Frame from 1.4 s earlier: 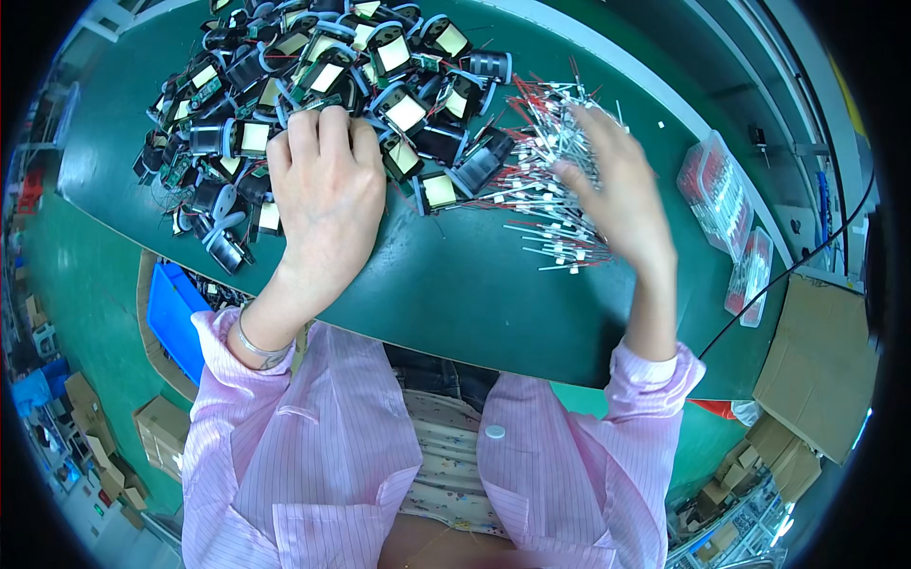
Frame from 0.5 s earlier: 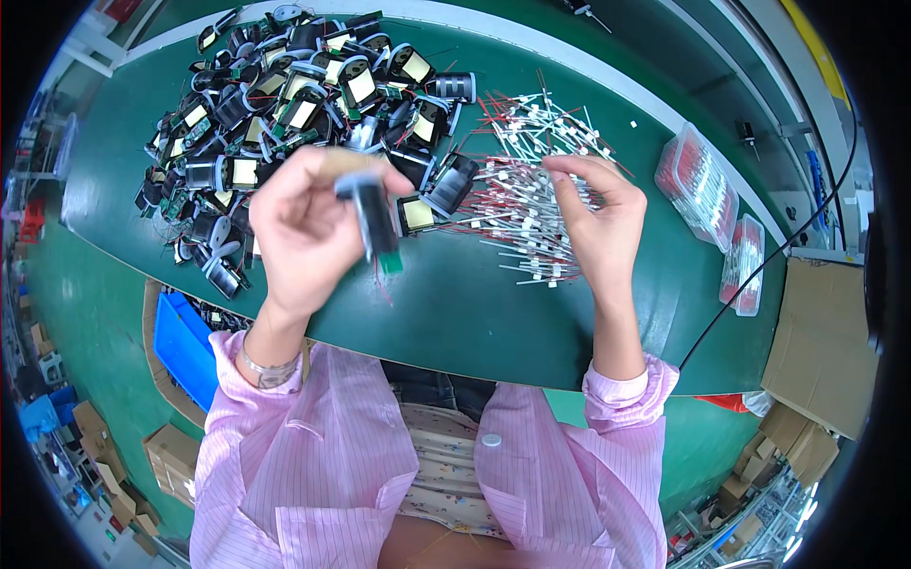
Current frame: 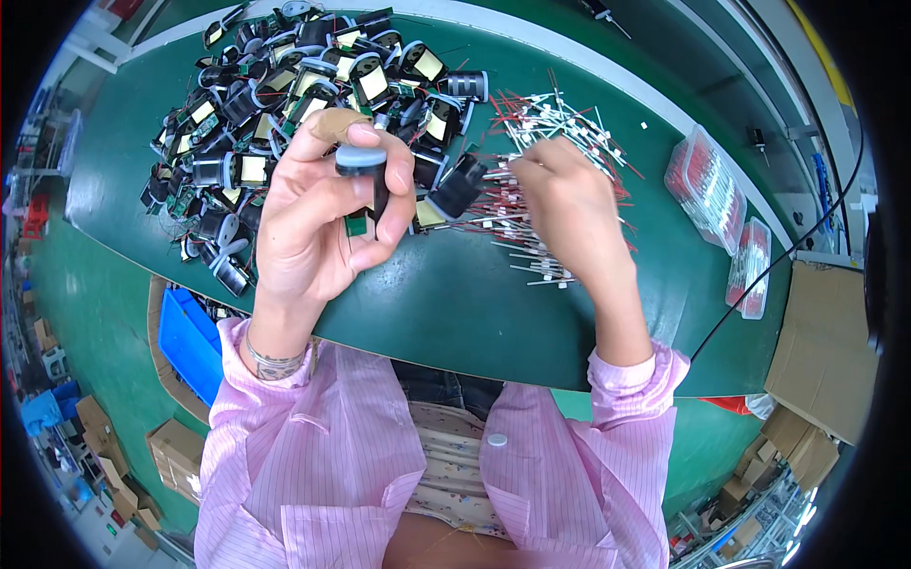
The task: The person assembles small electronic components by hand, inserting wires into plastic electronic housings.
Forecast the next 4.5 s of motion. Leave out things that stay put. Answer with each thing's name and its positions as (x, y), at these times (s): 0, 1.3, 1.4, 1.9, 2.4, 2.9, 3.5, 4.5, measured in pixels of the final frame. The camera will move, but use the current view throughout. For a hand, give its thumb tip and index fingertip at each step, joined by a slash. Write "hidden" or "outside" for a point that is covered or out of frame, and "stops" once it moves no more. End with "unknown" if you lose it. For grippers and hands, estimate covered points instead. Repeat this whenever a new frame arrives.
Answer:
black housing with grey cap: (362, 182) (461, 212) (463, 217) (471, 220) (494, 269) (495, 271) stops
white stem with red wires: (515, 165) (563, 249) (562, 252) (589, 258) (601, 288) (586, 299) (584, 302) (560, 309)
left hand: (352, 176)/(355, 133) (476, 262)/(485, 256) (482, 262)/(490, 259) (490, 262)/(514, 227) (497, 280)/(522, 210) (500, 282)/(524, 210) (508, 290)/(536, 208) (513, 305)/(535, 220)
right hand: (536, 182)/(523, 170) (570, 246)/(559, 220) (504, 277)/(512, 240) (534, 261)/(540, 248) (533, 276)/(552, 262) (538, 273)/(551, 273) (541, 283)/(548, 273) (527, 281)/(537, 260)

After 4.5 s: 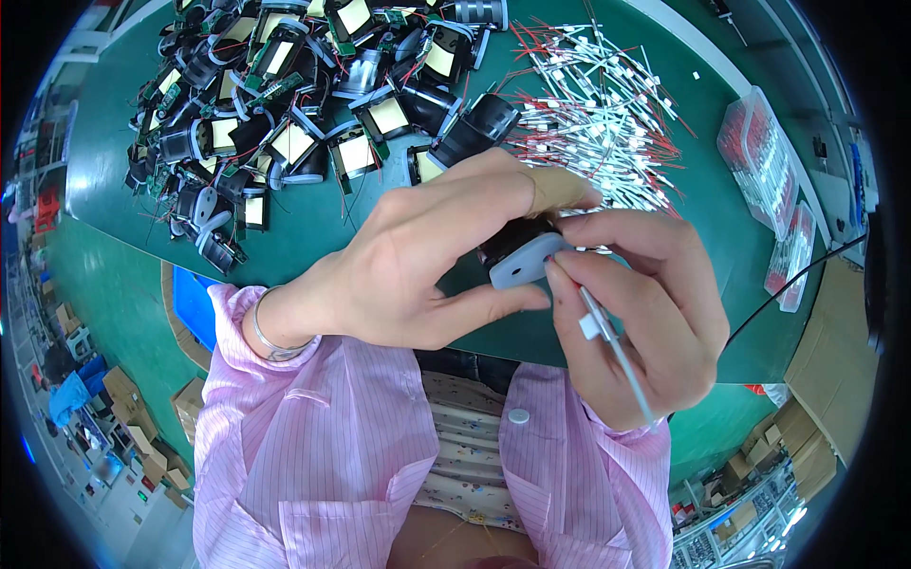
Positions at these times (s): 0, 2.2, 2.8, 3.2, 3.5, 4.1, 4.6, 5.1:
black housing with grey cap: (522, 253) hidden outside stops
black housing with grey cap: (384, 114) (340, 140) (465, 199) (457, 182) (467, 191) (530, 243) (529, 247) (531, 252)
white stem with red wires: hidden hidden (553, 240) (584, 238) (602, 254) (668, 273) (661, 303) (639, 306)
left hand: (537, 300)/(574, 191) (341, 127)/(346, 77) (512, 244)/(505, 239) (487, 245)/(489, 241) (504, 255)/(505, 249) (526, 259)/(571, 134) (510, 254)/(576, 143) (518, 255)/(577, 151)
right hand: (557, 273)/(574, 252) (607, 143)/(594, 127) (568, 254)/(558, 229) (562, 257)/(600, 197) (532, 256)/(546, 241) (595, 260)/(615, 248) (596, 272)/(613, 263) (587, 272)/(603, 257)

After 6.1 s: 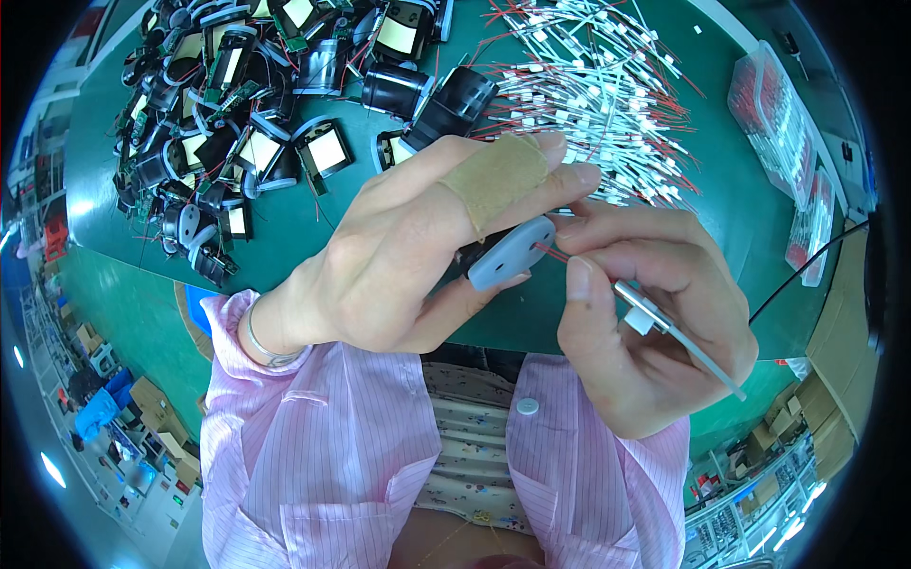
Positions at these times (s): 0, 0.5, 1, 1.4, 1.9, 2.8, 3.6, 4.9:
black housing with grey cap: (507, 252) (517, 220) (531, 240) (533, 223) (561, 218) hidden hidden hidden
black housing with grey cap: (325, 149) (325, 149) (325, 149) (325, 149) (325, 149) (278, 185) (431, 145) (496, 233)
white stem with red wires: (643, 310) (593, 265) (565, 261) (586, 237) (572, 227) hidden hidden hidden
white stem with red wires: hidden hidden hidden hidden hidden hidden (541, 227) (671, 273)
left hand: (497, 249)/(536, 112) (507, 256)/(550, 138) (510, 277)/(526, 196) (495, 260)/(516, 180) (509, 251)/(518, 193) (272, 161)/(236, 135) (489, 223)/(471, 196) (529, 277)/(548, 130)
right hand: (579, 268)/(595, 256) (555, 250)/(581, 206) (581, 281)/(573, 240) (582, 251)/(597, 219) (559, 247)/(577, 210) (587, 164)/(582, 149) (545, 219)/(548, 231) (586, 255)/(597, 243)

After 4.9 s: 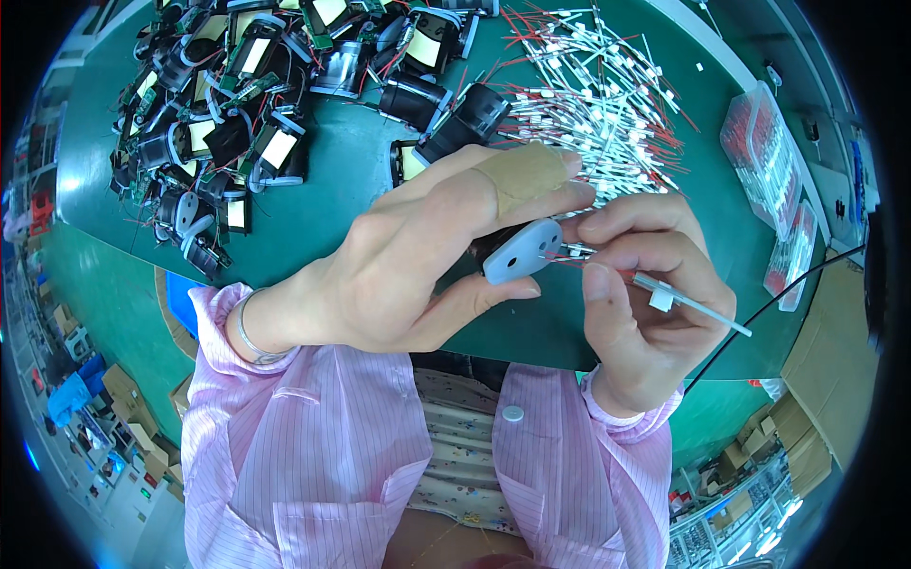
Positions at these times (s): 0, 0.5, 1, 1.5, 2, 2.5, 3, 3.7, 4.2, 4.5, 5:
black housing with grey cap: (518, 249) (528, 255) (532, 256) (522, 235) (475, 236) (502, 245) (676, 23) outside stops
black housing with grey cap: (414, 102) (414, 102) (414, 102) (414, 102) (414, 102) (414, 102) (396, 96) (351, 82) (456, 202) (458, 247) (442, 263)
white stem with red wires: (662, 292) (655, 310) (630, 324) (590, 281) (553, 247) (554, 251) (707, 53) hidden hidden hidden hidden
white stem with red wires: hidden hidden hidden hidden hidden hidden hidden (601, 7) (552, 253) (558, 287) (617, 272)
left hand: (534, 290)/(569, 161) (538, 315)/(546, 193) (524, 310)/(547, 195) (513, 289)/(551, 180) (500, 312)/(514, 214) (501, 277)/(523, 210) (402, 118)/(455, 86) (294, 85)/(391, 5) (497, 257)/(500, 238) (491, 286)/(502, 273) (497, 266)/(509, 253)
right hand: (587, 272)/(597, 262) (583, 282)/(601, 266) (566, 281)/(592, 260) (546, 286)/(570, 236) (552, 254)/(561, 230) (544, 258)/(548, 237) (718, 55)/(698, 65) (614, 27)/(611, 26) (550, 253)/(552, 259) (560, 276)/(557, 278) (534, 265)/(545, 243)

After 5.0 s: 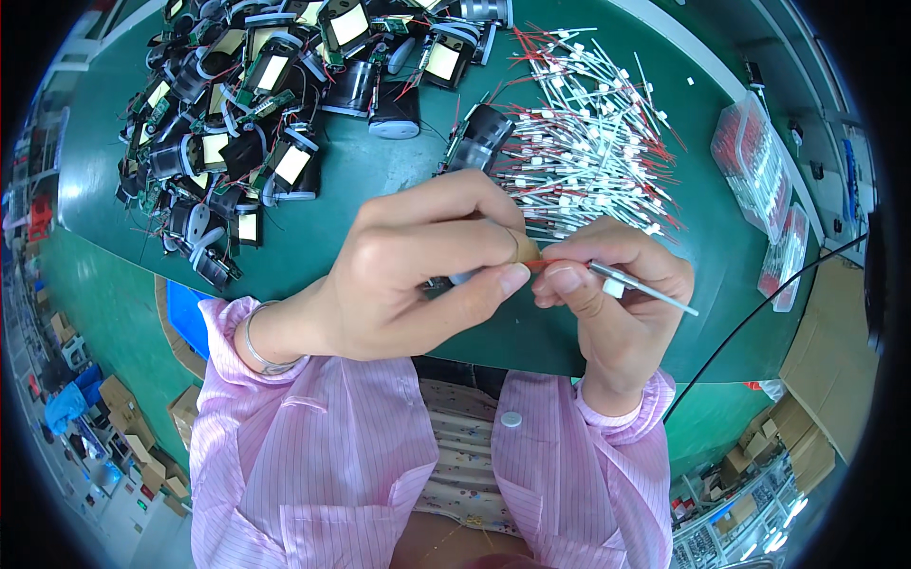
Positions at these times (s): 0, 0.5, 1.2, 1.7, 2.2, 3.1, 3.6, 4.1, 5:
black housing with grey cap: (455, 273) (517, 253) (526, 269) (526, 272) (525, 273) (514, 248) (518, 258) (627, 86) outside
black housing with grey cap: (350, 87) (350, 87) (350, 87) (350, 87) (350, 87) (350, 87) (350, 87) (359, 98) (382, 127)
white stem with red wires: (615, 279) (648, 269) (621, 313) (616, 322) (598, 328) (566, 265) (553, 264) (668, 104) hidden
left hand: (507, 276)/(516, 264) (519, 268)/(569, 170) (504, 271)/(577, 180) (516, 273)/(586, 185) (518, 282)/(581, 185) (520, 291)/(547, 211) (513, 273)/(531, 226) (375, 113)/(397, 92) (290, 68)/(456, 72)
right hand: (540, 274)/(550, 254) (586, 257)/(585, 246) (566, 272)/(582, 263) (563, 277)/(585, 268) (553, 277)/(575, 263) (556, 275)/(575, 256) (548, 280)/(558, 257) (677, 114)/(667, 134) (662, 124)/(655, 105)

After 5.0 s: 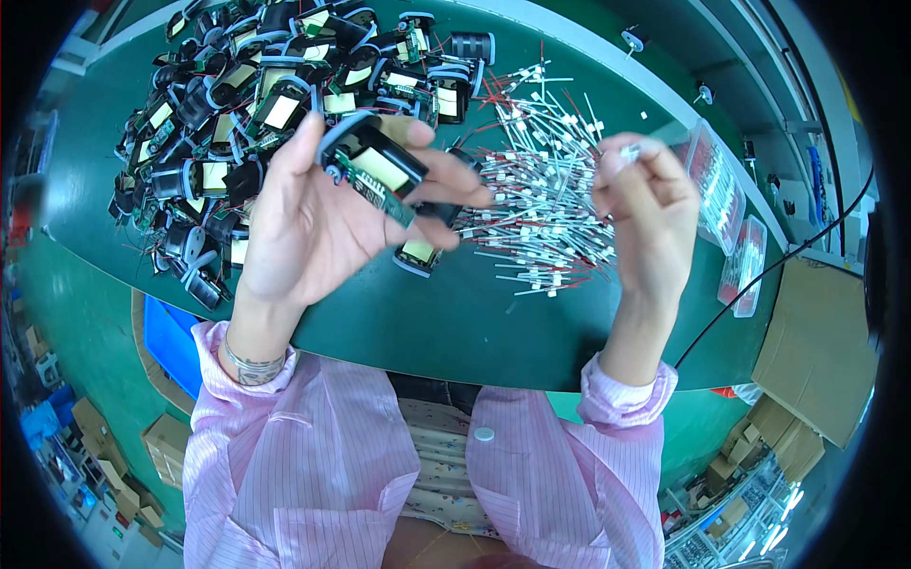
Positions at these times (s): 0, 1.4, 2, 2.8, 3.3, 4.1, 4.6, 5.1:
black housing with grey cap: (373, 164) (413, 285) (426, 295) (482, 280) stops
white stem with red wires: (629, 152) (546, 291) (545, 292) (584, 305) (563, 309) (564, 306) (562, 308) (551, 310)
left hand: (304, 108)/(439, 121) (460, 290)/(465, 285) (471, 303)/(465, 289) (480, 285)/(506, 180) (485, 287)/(510, 185) (483, 287)/(509, 190) (479, 282)/(504, 197) (477, 281)/(504, 190)
right hand: (610, 158)/(605, 142) (513, 301)/(520, 257) (502, 294)/(508, 278) (542, 288)/(546, 277) (529, 293)/(533, 278) (523, 294)/(533, 278) (525, 293)/(531, 279) (513, 292)/(527, 272)

